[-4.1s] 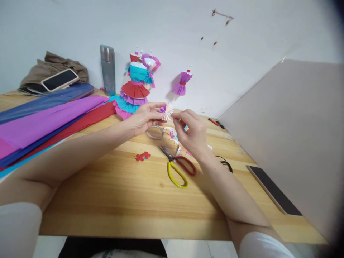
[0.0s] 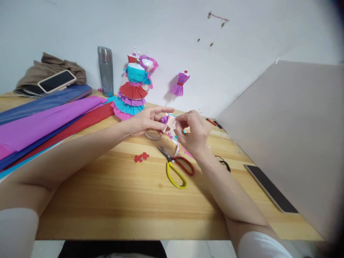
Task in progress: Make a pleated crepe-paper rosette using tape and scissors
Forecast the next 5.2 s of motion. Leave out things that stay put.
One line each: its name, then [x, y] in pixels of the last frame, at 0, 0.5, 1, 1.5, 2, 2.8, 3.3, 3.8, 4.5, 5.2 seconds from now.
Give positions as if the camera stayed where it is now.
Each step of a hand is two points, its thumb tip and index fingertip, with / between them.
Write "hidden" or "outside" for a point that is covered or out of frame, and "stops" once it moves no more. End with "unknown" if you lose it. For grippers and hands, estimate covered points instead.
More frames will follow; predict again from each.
right hand: [179, 120]/[176, 126] [176, 123]/[177, 121] [172, 124]/[175, 127] [172, 122]/[172, 125] [167, 127]/[169, 113] [161, 126]/[168, 113] [159, 129]/[167, 105] [165, 123]/[166, 110] [165, 124]/[173, 126] [159, 131]/[166, 122]

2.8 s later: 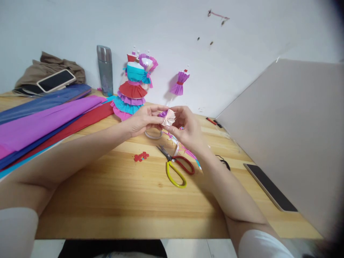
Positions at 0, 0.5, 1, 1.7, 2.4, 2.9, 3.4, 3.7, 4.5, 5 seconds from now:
purple and cream pleated paper rosette: [168, 118] [169, 118] [168, 117] [167, 123] [167, 123] [166, 122] [166, 117] [168, 118] [148, 136] [135, 144]
left hand: [168, 122]/[171, 110] [167, 122]/[170, 109] [168, 123]/[171, 110] [168, 129]/[172, 108] [166, 128]/[172, 108] [166, 128]/[171, 108] [167, 124]/[169, 107] [169, 122]/[171, 110] [151, 117]/[151, 125] [139, 146]/[140, 135]
right hand: [161, 125]/[168, 113] [159, 128]/[166, 104] [165, 122]/[166, 109] [164, 124]/[172, 125] [159, 131]/[166, 121] [166, 127]/[164, 116] [166, 122]/[166, 111] [166, 123]/[166, 111] [150, 140]/[147, 129] [140, 146]/[139, 137]

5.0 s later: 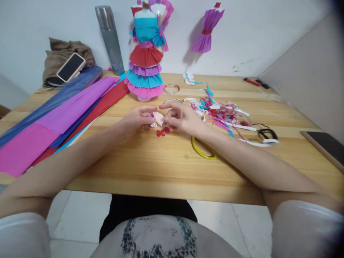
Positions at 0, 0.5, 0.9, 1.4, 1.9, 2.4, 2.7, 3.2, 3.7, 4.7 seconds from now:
thin white tape roll: [173, 103] [175, 105] [174, 105] [174, 105] [174, 105] [172, 104] [171, 104] [175, 104] [175, 102] [179, 94]
left hand: [160, 120]/[159, 109] [152, 120]/[150, 110] [152, 122]/[151, 111] [156, 120]/[157, 108] [156, 124]/[161, 120] [153, 117]/[157, 116] [156, 115]/[159, 114] [172, 105]/[172, 107] [174, 104]/[174, 106] [173, 101]/[167, 103]
right hand: [161, 120]/[158, 112] [182, 98]/[183, 108] [169, 116]/[162, 111] [161, 125]/[152, 120] [182, 100]/[179, 107] unknown

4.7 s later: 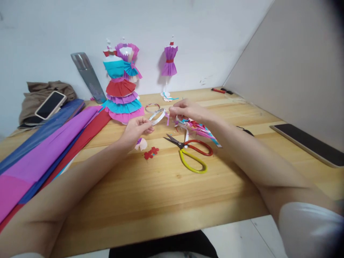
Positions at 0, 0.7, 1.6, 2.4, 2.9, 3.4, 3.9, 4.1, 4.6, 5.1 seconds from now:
thin white tape roll: [157, 117] [158, 118] [162, 124] [146, 100] [152, 107] [151, 107] [152, 110] [155, 113] [156, 114] [154, 112]
scissors with yellow and red handles: [188, 150] [188, 150] [188, 150] [188, 150] [186, 139] [183, 126] [183, 130] [182, 130] [180, 132] [183, 130]
left hand: [154, 123]/[149, 126] [154, 124]/[150, 126] [158, 132]/[152, 132] [142, 112]/[141, 113] [145, 117]/[144, 118] [145, 117]/[145, 118] [147, 119]/[147, 119] [148, 122]/[149, 123] [148, 123]/[148, 124] [147, 121]/[148, 121]

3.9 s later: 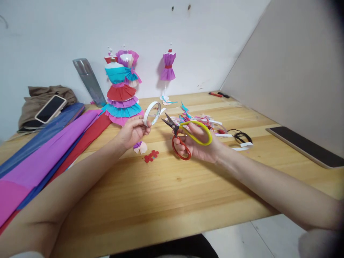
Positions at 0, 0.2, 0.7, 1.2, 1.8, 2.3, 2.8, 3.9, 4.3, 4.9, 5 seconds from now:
thin white tape roll: [152, 114] [156, 117] [157, 118] [155, 116] [156, 118] [156, 119] [156, 120] [165, 123] [166, 125] [158, 119] [158, 121]
scissors with yellow and red handles: [183, 133] [182, 133] [180, 135] [182, 134] [177, 151] stops
left hand: [147, 122]/[148, 123] [149, 125]/[150, 127] [149, 127]/[149, 128] [148, 124]/[148, 125] [151, 125]/[149, 126] [151, 126]/[146, 127] [152, 127]/[147, 128] [158, 131]/[153, 134] [159, 131]/[153, 133] [154, 126]/[152, 128] [154, 128]/[153, 130]
right hand: [181, 123]/[180, 134] [180, 124]/[178, 134] [181, 127]/[177, 137] [174, 131]/[179, 136] [173, 139]/[174, 143] [166, 127]/[164, 129] [169, 130]/[169, 131] [174, 123]/[174, 125] [172, 128]/[174, 124] [179, 156]/[173, 147] [178, 158]/[171, 149]

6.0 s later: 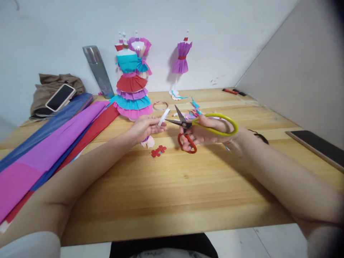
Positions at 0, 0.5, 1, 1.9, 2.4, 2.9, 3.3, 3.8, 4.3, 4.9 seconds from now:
thin white tape roll: [164, 117] [165, 115] [169, 114] [167, 117] [167, 116] [172, 105] [167, 123] stops
scissors with yellow and red handles: [193, 128] [189, 129] [186, 130] [182, 131] [192, 133] [193, 144] [193, 150] [190, 151] [192, 142] [186, 133]
left hand: [161, 120]/[163, 121] [164, 120]/[160, 122] [164, 118]/[160, 121] [164, 121]/[161, 123] [166, 122]/[161, 123] [168, 121]/[162, 123] [170, 130]/[162, 130] [175, 127]/[166, 128] [168, 118]/[160, 121] [167, 116]/[160, 119]
right hand: [194, 118]/[184, 133] [183, 112]/[178, 134] [183, 112]/[175, 131] [167, 129]/[181, 138] [183, 137]/[193, 141] unknown

